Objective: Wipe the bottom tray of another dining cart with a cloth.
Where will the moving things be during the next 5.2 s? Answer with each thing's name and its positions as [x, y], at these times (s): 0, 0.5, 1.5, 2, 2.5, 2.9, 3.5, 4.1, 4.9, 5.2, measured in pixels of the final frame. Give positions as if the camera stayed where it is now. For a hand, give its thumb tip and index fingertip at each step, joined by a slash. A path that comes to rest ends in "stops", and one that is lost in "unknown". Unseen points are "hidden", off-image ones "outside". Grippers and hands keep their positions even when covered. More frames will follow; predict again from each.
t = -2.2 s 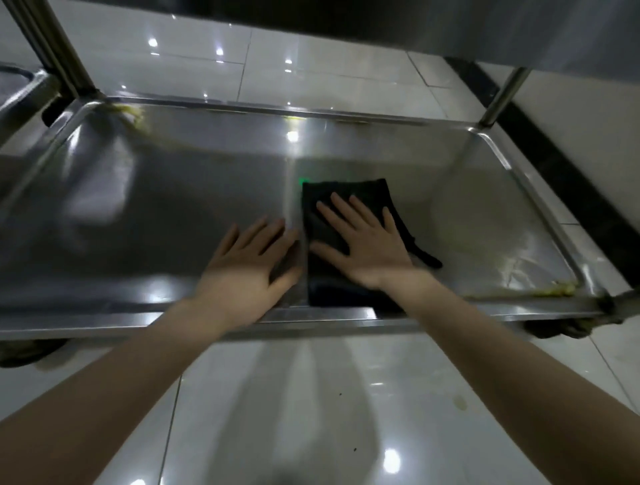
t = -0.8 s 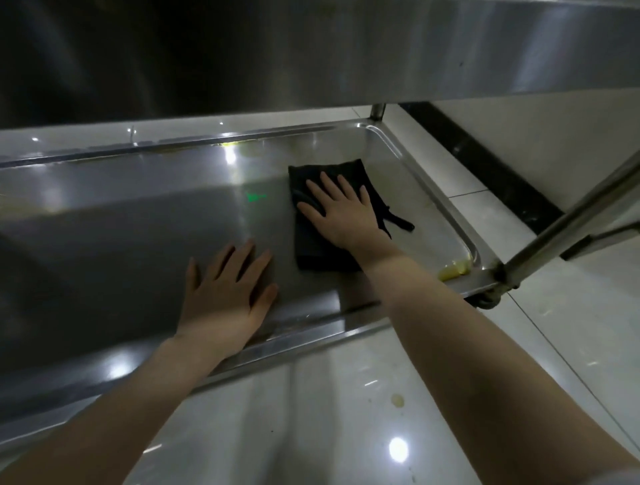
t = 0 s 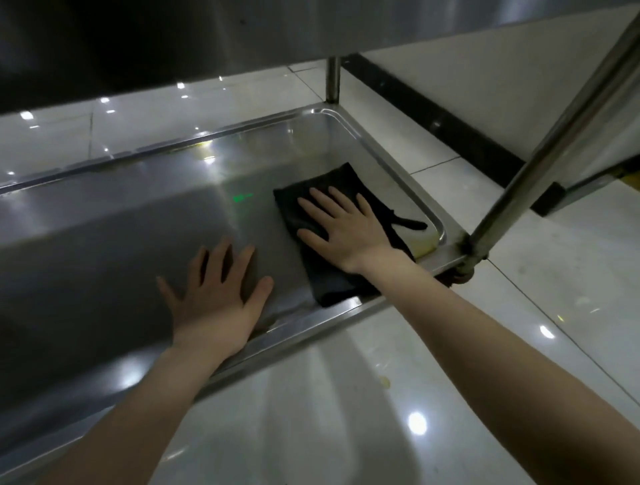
dark cleaning cloth: [337, 233] [340, 192] [404, 205] [340, 257] [322, 304] [404, 270] [385, 272] [302, 307] [192, 348] outside
left hand: [264, 277]/[250, 245] [263, 279]/[249, 244] [264, 283]/[252, 243] [254, 281]/[245, 253] [235, 352]/[234, 304] [155, 404]/[178, 360] [49, 453]/[82, 395] outside outside outside
right hand: [301, 229]/[302, 197] [308, 186]/[309, 161] [377, 183]/[392, 157] [308, 269]/[301, 230] [303, 343]/[295, 296] [392, 310]/[378, 266] [377, 316]/[366, 270] [295, 348]/[279, 306] [180, 401]/[160, 349] outside

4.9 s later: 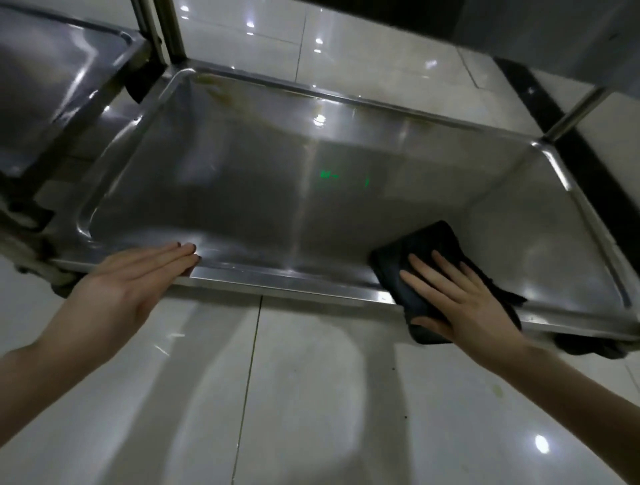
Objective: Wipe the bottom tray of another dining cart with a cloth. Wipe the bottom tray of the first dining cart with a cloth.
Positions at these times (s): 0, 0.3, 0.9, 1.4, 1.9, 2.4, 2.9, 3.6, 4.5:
dark cleaning cloth: [440, 283] [293, 264] [250, 257] [268, 261] [257, 260] [164, 226] [473, 260] [618, 358] hidden
left hand: [165, 282]/[190, 251] [170, 284]/[189, 255] [91, 284]/[111, 248] [69, 303]/[90, 258] [39, 310]/[79, 262] [45, 304]/[66, 255] [199, 275]/[189, 249] [530, 363]/[463, 329] unknown
right hand: [413, 315]/[403, 271] [266, 298]/[251, 250] [221, 291]/[205, 240] [239, 297]/[230, 247] [228, 294]/[226, 251] [111, 212]/[116, 180] [453, 237]/[456, 211] outside/[594, 320] unknown

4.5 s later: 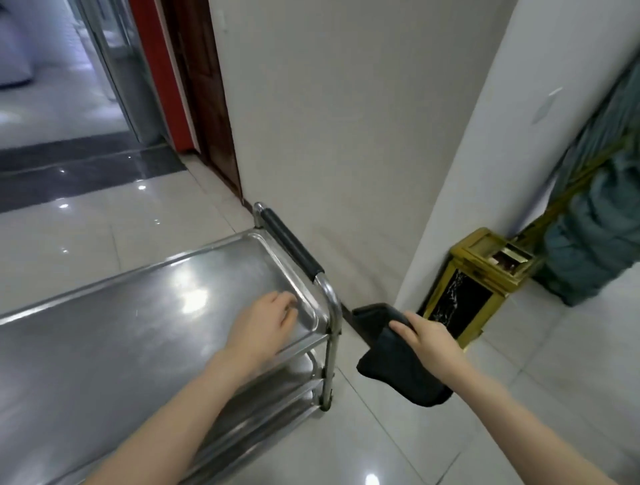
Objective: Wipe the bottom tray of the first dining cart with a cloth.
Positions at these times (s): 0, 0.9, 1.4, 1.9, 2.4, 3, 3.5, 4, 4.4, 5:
dark cleaning cloth: [398, 355] [338, 188] [252, 159] [177, 156] [122, 165] [77, 208] [139, 232] [192, 266] [220, 310] [231, 324]
left hand: [294, 307]/[295, 302] [285, 187]/[278, 186] [206, 177]/[196, 176] [148, 178]/[135, 181] [107, 202]/[94, 208] [110, 227]/[102, 238] [186, 229]/[190, 238] [222, 250]/[229, 257] [240, 299]/[248, 305] [255, 315]/[259, 317]
right hand: [390, 323]/[390, 324] [328, 172]/[325, 177] [238, 145]/[237, 152] [160, 146]/[161, 153] [106, 161]/[110, 164] [69, 205]/[66, 217] [141, 233]/[145, 242] [193, 265]/[194, 273] [225, 306]/[229, 314] [232, 322]/[235, 331]

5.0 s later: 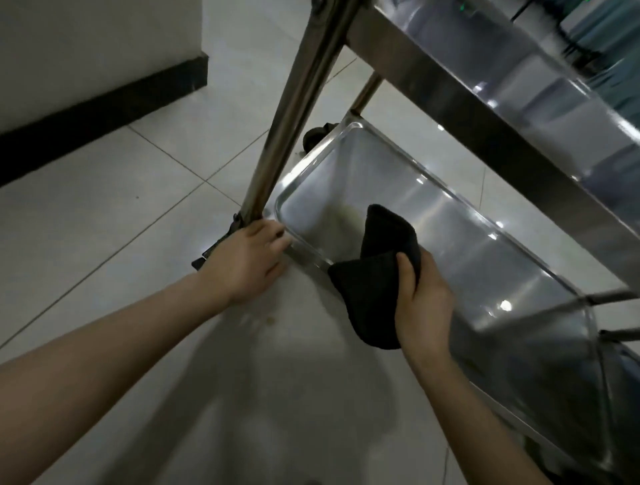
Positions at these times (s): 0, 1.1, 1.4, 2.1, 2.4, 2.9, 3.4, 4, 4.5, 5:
dark cleaning cloth: [380, 280] [344, 256] [346, 206] [331, 203] [356, 233] [384, 277] [403, 302] [437, 285] [464, 286] [485, 328]
left hand: [278, 263]/[283, 245] [271, 259]/[284, 245] [265, 262]/[280, 245] [269, 263]/[279, 240] [289, 271]/[288, 248] [331, 273]/[331, 253] [351, 272]/[345, 261] [372, 280]/[373, 257] [387, 296]/[371, 256] [443, 340]/[444, 310]
right hand: [402, 256]/[405, 241] [310, 246]/[327, 211] [308, 194]/[333, 163] [303, 183]/[321, 159] [328, 219]/[340, 189] [361, 268]/[369, 236] [377, 290]/[389, 258] [414, 263]/[433, 246] [442, 273]/[461, 252] [468, 310]/[481, 287]

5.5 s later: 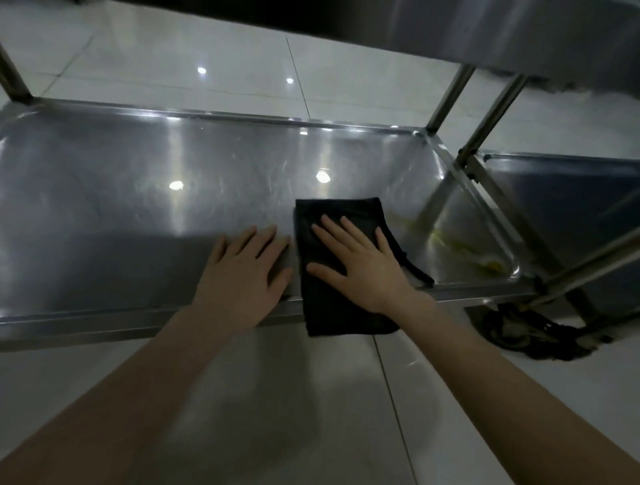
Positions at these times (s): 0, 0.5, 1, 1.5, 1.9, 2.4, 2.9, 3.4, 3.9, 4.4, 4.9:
dark cleaning cloth: [347, 266] [381, 279] [406, 248] [431, 207] [472, 243] [495, 265] [383, 224] [456, 221] [327, 216] [382, 200] [406, 212]
left hand: [287, 267]/[286, 233] [324, 264]/[316, 233] [354, 259]/[337, 241] [386, 261]/[376, 230] [384, 263]/[379, 233] [381, 262]/[375, 233] [310, 274]/[299, 242] [304, 270]/[293, 245] [285, 266]/[275, 236] [261, 261]/[255, 235] [147, 278]/[155, 250]
right hand: [313, 263]/[317, 222] [351, 282]/[354, 237] [378, 249]/[382, 213] [401, 202]/[409, 178] [443, 234]/[448, 206] [469, 255]/[473, 226] [352, 216]/[363, 188] [429, 205]/[446, 189] [297, 220]/[302, 188] [349, 188]/[369, 169] [370, 199]/[390, 181]

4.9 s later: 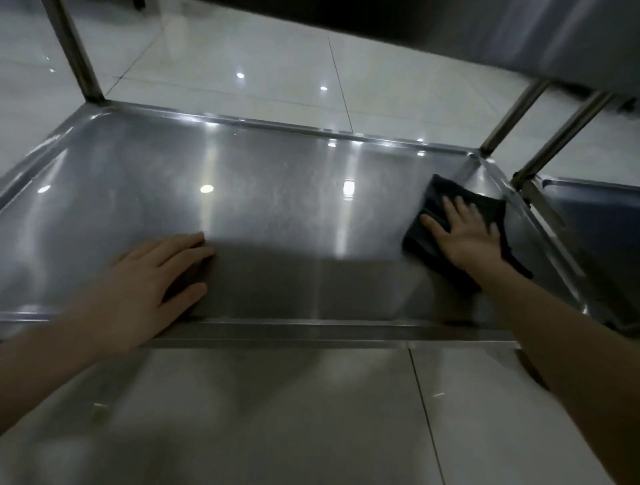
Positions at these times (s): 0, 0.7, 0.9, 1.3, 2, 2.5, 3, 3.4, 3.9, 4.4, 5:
dark cleaning cloth: [460, 232] [387, 232] [278, 219] [182, 210] [11, 209] [5, 226] [17, 292] [46, 305] [83, 302] [187, 299] [258, 296]
left hand: [208, 285]/[211, 255] [123, 302]/[144, 268] [116, 297]/[131, 273] outside outside outside outside outside outside [115, 358]/[112, 310] [187, 349]/[180, 311]
right hand: [423, 217]/[442, 198] [346, 223]/[369, 198] [230, 211]/[260, 182] [151, 221]/[151, 184] outside outside [24, 353]/outside [33, 347]/[10, 296] [74, 342]/[42, 291] [154, 338]/[141, 284] [234, 337]/[228, 296]

